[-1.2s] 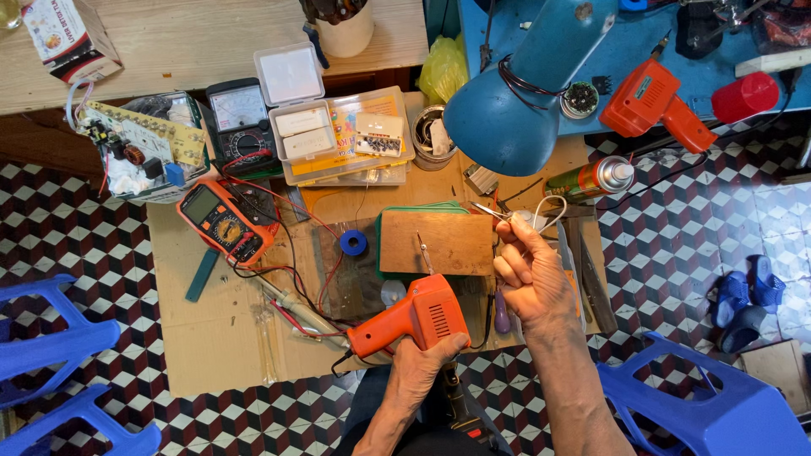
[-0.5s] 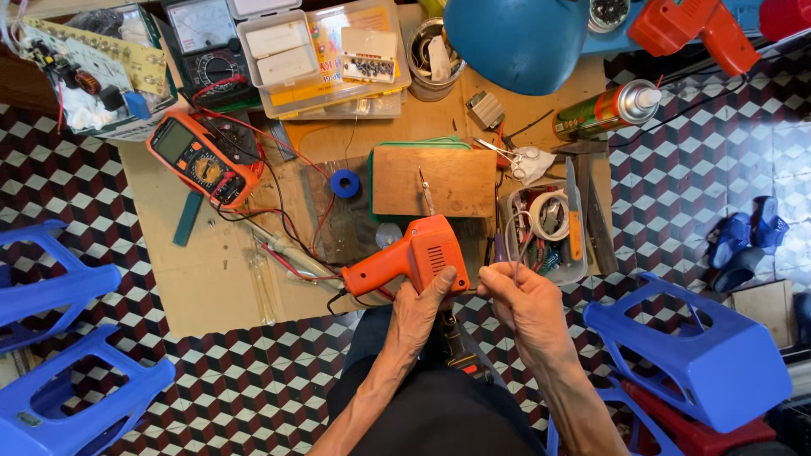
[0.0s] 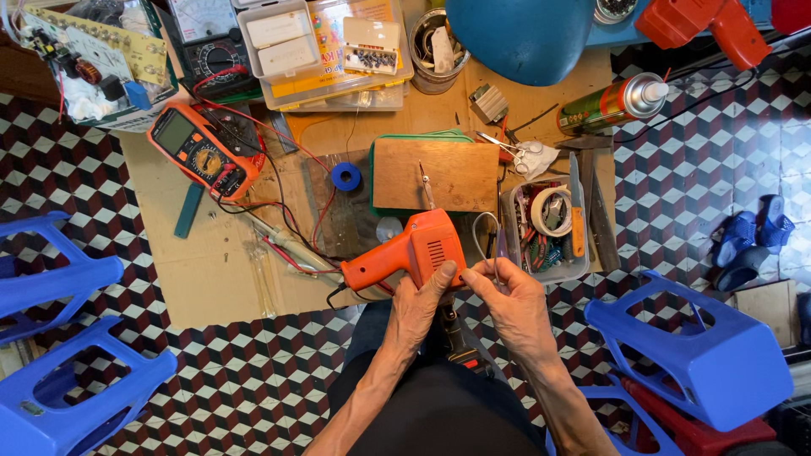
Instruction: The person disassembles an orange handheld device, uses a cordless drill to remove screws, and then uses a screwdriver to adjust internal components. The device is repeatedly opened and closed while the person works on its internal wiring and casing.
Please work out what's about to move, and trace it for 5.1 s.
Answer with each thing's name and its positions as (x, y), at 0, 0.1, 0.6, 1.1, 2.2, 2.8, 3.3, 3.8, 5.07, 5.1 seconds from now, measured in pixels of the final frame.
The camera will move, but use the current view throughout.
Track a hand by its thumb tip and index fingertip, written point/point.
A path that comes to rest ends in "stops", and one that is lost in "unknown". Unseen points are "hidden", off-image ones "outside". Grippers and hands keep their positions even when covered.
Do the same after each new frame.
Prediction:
metal rod tool with looped handle: (489, 246) (486, 244) (472, 247) (602, 265) (501, 291) (484, 299) (565, 256) (461, 308) stops
right hand: (470, 275)/(468, 280) (469, 273)/(468, 277) (463, 276)/(468, 279) (571, 270)/(537, 277) (473, 293)/(479, 277) (469, 296)/(468, 277) (531, 285)/(514, 278) (446, 317)/(445, 323) stops

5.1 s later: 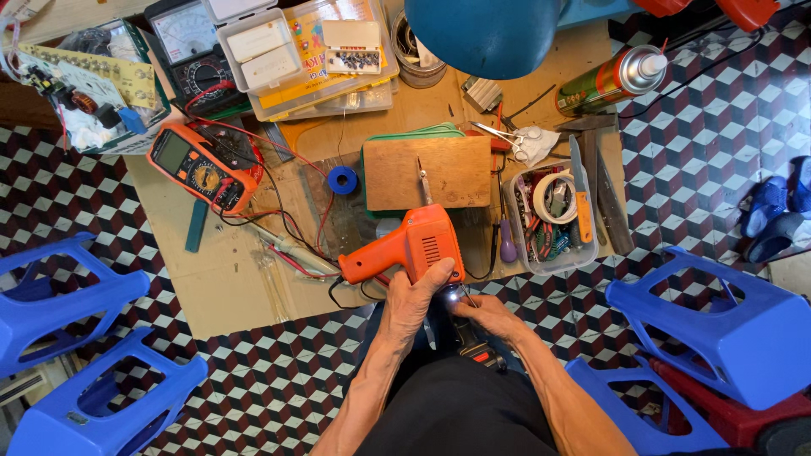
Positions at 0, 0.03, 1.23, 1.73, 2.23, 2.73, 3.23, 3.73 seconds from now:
metal rod tool with looped handle: (468, 296) (467, 297) (461, 294) (455, 290) (455, 289) (451, 283) (517, 252) (452, 166)
right hand: (451, 306)/(454, 315) (450, 306)/(454, 315) (452, 303)/(448, 312) (446, 304)/(451, 317) (445, 305)/(448, 313) (455, 297)/(451, 297) (534, 284)/(529, 302) (480, 206)/(484, 207)

